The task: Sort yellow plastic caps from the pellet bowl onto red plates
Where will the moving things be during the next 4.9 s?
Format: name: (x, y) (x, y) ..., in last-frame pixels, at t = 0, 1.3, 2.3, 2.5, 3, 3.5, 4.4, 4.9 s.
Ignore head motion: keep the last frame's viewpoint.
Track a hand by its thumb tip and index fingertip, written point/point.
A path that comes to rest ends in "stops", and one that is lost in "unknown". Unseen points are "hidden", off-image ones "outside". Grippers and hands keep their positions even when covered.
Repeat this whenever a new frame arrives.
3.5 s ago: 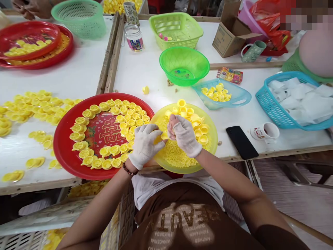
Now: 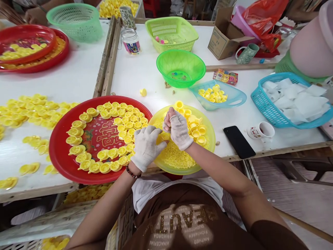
yellow plastic cap: (165, 136) (104, 125) hidden hidden hidden hidden hidden hidden
yellow plastic cap: hidden hidden (181, 143) (181, 145) (181, 148) (181, 148) (93, 122) hidden
left hand: (165, 140)/(161, 135) (112, 129)/(107, 128) (173, 144)/(176, 142) (177, 150)/(182, 143) (178, 147)/(176, 147) (179, 153)/(177, 146) (101, 124)/(95, 125) (153, 127)/(153, 123)
right hand: (172, 105)/(170, 120) (185, 155)/(187, 157) (189, 136)/(193, 148) (195, 130)/(196, 142) (194, 121)/(192, 134) (194, 122)/(190, 135) (177, 157)/(176, 153) (171, 163)/(175, 159)

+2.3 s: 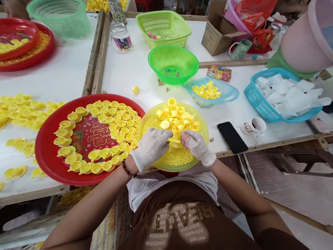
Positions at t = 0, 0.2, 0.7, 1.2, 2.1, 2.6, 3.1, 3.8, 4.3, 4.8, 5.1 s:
yellow plastic cap: (174, 141) (174, 143) (174, 146) (174, 146) (82, 122) hidden hidden hidden hidden hidden hidden
yellow plastic cap: hidden hidden hidden hidden hidden hidden (167, 142) (168, 143) (161, 144) (97, 129) hidden
left hand: (166, 142)/(169, 140) (170, 147)/(175, 141) (171, 145)/(169, 145) (172, 151)/(170, 144) (90, 124)/(84, 125) (145, 125)/(145, 122) (163, 137)/(165, 138) (168, 150)/(163, 141) (161, 147)/(160, 141) (102, 130)/(99, 130) (107, 125)/(107, 123)
right hand: (181, 134)/(186, 145) (187, 128)/(188, 140) (185, 118)/(183, 131) (185, 119)/(182, 132) (170, 155)/(170, 151) (165, 161)/(169, 157) (174, 134)/(181, 142) (174, 117)/(175, 127) (171, 148)/(175, 151) (167, 160)/(169, 156) (163, 163)/(168, 159)

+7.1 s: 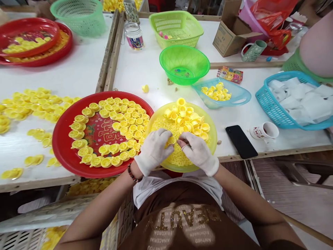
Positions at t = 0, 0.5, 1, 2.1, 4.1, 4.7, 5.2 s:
yellow plastic cap: (171, 140) (126, 128) (109, 121) hidden hidden hidden hidden
left hand: (172, 144)/(172, 139) (131, 131)/(128, 127) (116, 121)/(113, 120) (166, 136)/(162, 133) (140, 118)/(141, 115) (166, 127)/(167, 129) (171, 131)/(169, 125)
right hand: (178, 144)/(179, 143) (180, 150)/(177, 151) (172, 160)/(175, 155) (177, 102)/(176, 115) (172, 160)/(175, 156) (180, 128)/(186, 139) (183, 95)/(179, 110)

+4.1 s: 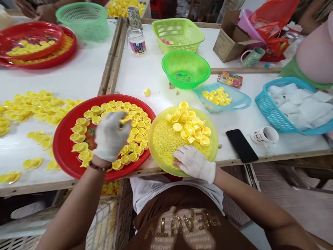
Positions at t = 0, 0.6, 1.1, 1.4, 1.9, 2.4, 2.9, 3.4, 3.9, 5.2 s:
yellow plastic cap: hidden (174, 133) (174, 131) (175, 127) (177, 127) (174, 134) (173, 137) (130, 131) (103, 125) hidden
left hand: (143, 122)/(143, 118) (168, 130)/(169, 132) (172, 134)/(171, 129) (174, 131)/(171, 126) (176, 130)/(172, 126) (174, 138)/(172, 132) (173, 140)/(173, 133) (134, 135)/(131, 129) (107, 126)/(105, 121) (165, 137)/(163, 133)
right hand: (174, 164)/(176, 160) (183, 132)/(188, 143) (186, 100)/(182, 115) (191, 94)/(184, 109) (196, 102)/(192, 116) (175, 123)/(179, 131) (180, 145)/(183, 145) (182, 153)/(178, 154) (175, 164)/(175, 159) (177, 102)/(175, 114)

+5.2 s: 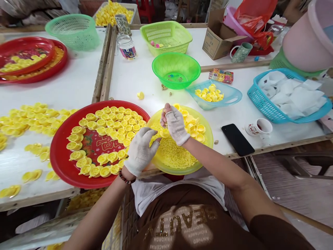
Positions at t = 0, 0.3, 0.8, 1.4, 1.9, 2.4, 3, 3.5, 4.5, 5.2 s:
yellow plastic cap: (163, 133) (165, 132) (165, 136) (106, 145) hidden hidden hidden hidden hidden hidden
yellow plastic cap: hidden hidden hidden hidden hidden (167, 128) (165, 136) (168, 137) (102, 143) hidden
left hand: (159, 138)/(157, 134) (164, 135)/(162, 130) (167, 140)/(163, 134) (109, 146)/(105, 145) (129, 136)/(127, 136) (163, 125)/(164, 128) (157, 138)/(156, 135) (169, 141)/(168, 136) (105, 144)/(102, 143) (177, 122)/(173, 117)
right hand: (166, 102)/(166, 115) (175, 104)/(175, 116) (180, 155)/(178, 155) (178, 156)/(177, 158) (168, 163)/(170, 158) (164, 157)/(173, 161) (166, 105)/(167, 118) (176, 136)/(186, 144) (173, 162)/(175, 159) (167, 157)/(174, 160)

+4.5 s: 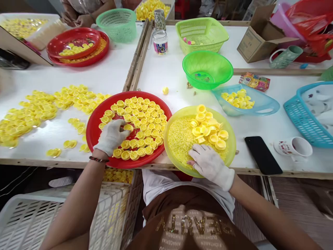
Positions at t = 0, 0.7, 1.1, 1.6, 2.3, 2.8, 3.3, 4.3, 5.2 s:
yellow plastic cap: hidden (196, 119) (186, 131) (188, 131) (192, 139) (158, 131) (126, 124) hidden hidden
yellow plastic cap: hidden hidden hidden hidden hidden hidden hidden (194, 132) (192, 141)
left hand: (131, 129)/(128, 128) (201, 122)/(198, 116) (183, 129)/(182, 132) (182, 134)/(181, 131) (190, 141)/(193, 134) (158, 134)/(157, 129) (128, 128)/(127, 122) (193, 136)/(192, 130) (192, 144)/(191, 140)
right hand: (189, 161)/(192, 158) (185, 154)/(191, 159) (201, 113)/(199, 125) (202, 101)/(199, 114) (193, 140)/(194, 138) (193, 159)/(193, 157) (188, 152)/(195, 159) (211, 122)/(211, 134) (198, 143)/(201, 147)

